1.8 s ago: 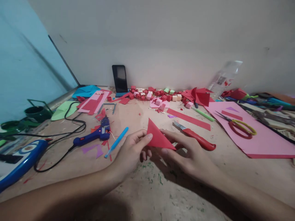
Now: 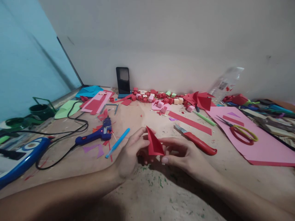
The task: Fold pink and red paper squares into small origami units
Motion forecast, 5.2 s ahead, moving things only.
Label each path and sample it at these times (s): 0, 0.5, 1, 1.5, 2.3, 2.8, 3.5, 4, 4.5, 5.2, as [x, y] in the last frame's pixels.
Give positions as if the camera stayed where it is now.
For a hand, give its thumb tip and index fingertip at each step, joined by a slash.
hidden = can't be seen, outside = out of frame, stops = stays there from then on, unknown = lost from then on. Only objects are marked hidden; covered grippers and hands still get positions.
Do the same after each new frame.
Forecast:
red paper square: [154, 144] [159, 144] [164, 144] [161, 148] [164, 155] [167, 148] [161, 142] [167, 143] [168, 144] [165, 139]
left hand: [152, 142]/[154, 137] [160, 145]/[158, 138] [162, 148]/[162, 145] [154, 144]/[157, 143] [157, 143]/[157, 140] [161, 141]/[156, 135] [153, 140]/[152, 147] [157, 145]/[155, 150] [166, 163]/[170, 157] [159, 145]/[162, 148]
right hand: [159, 162]/[154, 143] [165, 144]/[158, 142] [164, 145]/[164, 151] [164, 147]/[160, 146] [163, 146]/[163, 146] [167, 139]/[166, 145] [174, 158]/[163, 130] [165, 141]/[168, 150] [163, 145]/[164, 152] [168, 147]/[158, 135]

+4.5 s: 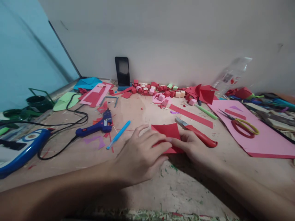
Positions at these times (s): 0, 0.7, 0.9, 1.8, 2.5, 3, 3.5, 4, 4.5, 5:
red paper square: [169, 136] [166, 131] [167, 131] [166, 150] [167, 153] [166, 152] [164, 149] [163, 142] [163, 144] [164, 150]
left hand: [167, 154]/[171, 149] [160, 137]/[163, 140] [160, 136]/[163, 139] [165, 141]/[162, 137] [163, 141]/[165, 144] [164, 142]/[165, 144] [162, 136]/[162, 142] [162, 135]/[159, 142] [163, 137]/[161, 146] [164, 140]/[162, 149]
right hand: [164, 137]/[164, 144] [170, 138]/[159, 127] [168, 143]/[160, 129] [162, 143]/[164, 150] [160, 147]/[163, 157] [158, 149]/[161, 157] [159, 148]/[159, 154] [159, 147]/[165, 154] [160, 144]/[164, 153] [161, 144]/[166, 154]

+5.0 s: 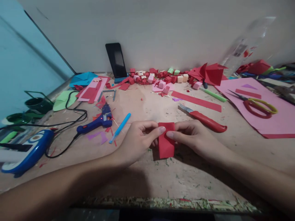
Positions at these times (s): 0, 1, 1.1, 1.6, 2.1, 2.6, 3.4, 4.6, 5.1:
red paper square: [166, 140] [167, 141] [166, 141] [166, 145] [170, 135] [170, 132] [170, 131] [168, 131] [167, 133]
left hand: [166, 129]/[164, 139] [166, 130]/[169, 135] [165, 129]/[169, 135] [165, 130]/[171, 138] [176, 141]/[173, 142] [171, 135]/[169, 144] [172, 135]/[166, 145] [170, 131]/[166, 139] [168, 130]/[162, 141]
right hand: [162, 135]/[169, 144] [165, 134]/[177, 147] [164, 134]/[178, 147] [164, 133]/[175, 147] [169, 124]/[179, 140] [170, 121]/[178, 136] [166, 127]/[167, 137] [164, 132]/[173, 143] [163, 135]/[172, 149]

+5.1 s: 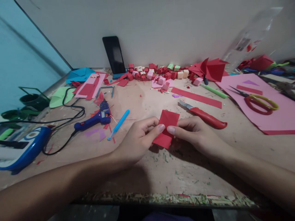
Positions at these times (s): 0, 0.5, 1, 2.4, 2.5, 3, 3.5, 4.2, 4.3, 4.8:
red paper square: [166, 129] [166, 127] [165, 126] [166, 130] [167, 130] [168, 132] [168, 134] [163, 123] [164, 126] [165, 128]
left hand: [167, 126]/[162, 137] [166, 126]/[163, 136] [163, 124]/[161, 136] [167, 126]/[164, 140] [167, 127]/[163, 141] [170, 128]/[171, 141] [171, 129]/[176, 143] [163, 122]/[161, 135] [166, 124]/[162, 137] [174, 135]/[161, 141]
right hand: [162, 131]/[172, 145] [162, 134]/[166, 150] [158, 142]/[162, 155] [164, 128]/[171, 150] [165, 126]/[172, 150] [169, 120]/[174, 147] [174, 116]/[174, 140] [165, 123]/[172, 122] [164, 128]/[169, 123] [166, 142]/[159, 127]

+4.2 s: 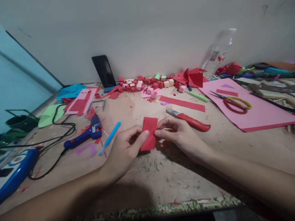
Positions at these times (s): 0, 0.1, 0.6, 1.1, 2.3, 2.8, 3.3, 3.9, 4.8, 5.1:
red paper square: [149, 133] [150, 136] [151, 138] [157, 132] [154, 140] [151, 142] [153, 139] [154, 143] [154, 144] [155, 147]
left hand: [150, 132]/[149, 145] [152, 134]/[151, 146] [160, 144]/[150, 150] [148, 131]/[149, 138] [149, 129]/[149, 134] [150, 132]/[146, 126] [150, 132]/[148, 141] [152, 136]/[149, 150] stops
right hand: [151, 134]/[158, 131] [150, 138]/[156, 132] [150, 153]/[146, 138] [155, 132]/[152, 126] [162, 137]/[149, 133] [151, 135]/[151, 131] [151, 135]/[159, 142] [150, 137]/[157, 142] [151, 136]/[156, 143] [151, 137]/[158, 145]

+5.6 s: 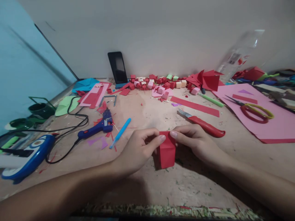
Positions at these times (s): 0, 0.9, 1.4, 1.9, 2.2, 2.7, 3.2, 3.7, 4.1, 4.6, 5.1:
red paper square: [167, 149] [168, 159] [156, 138] [171, 135] [173, 129] [175, 127] [169, 133] [168, 135] [168, 133] [159, 125] [159, 126]
left hand: [166, 137]/[162, 151] [170, 142]/[170, 148] [154, 124]/[152, 130] [159, 129]/[155, 140] [162, 131]/[159, 142] [164, 130]/[161, 138] [168, 139]/[167, 130] [163, 130]/[164, 130] [163, 130]/[163, 128] [161, 125]/[160, 125] [161, 124]/[159, 123]
right hand: [166, 132]/[179, 148] [161, 151]/[174, 163] [163, 141]/[169, 157] [174, 125]/[179, 135] [177, 118]/[177, 129] [177, 130]/[165, 119] [167, 140]/[163, 137] [168, 133]/[163, 132] [168, 132]/[163, 129] [178, 130]/[165, 121] [178, 133]/[164, 119]

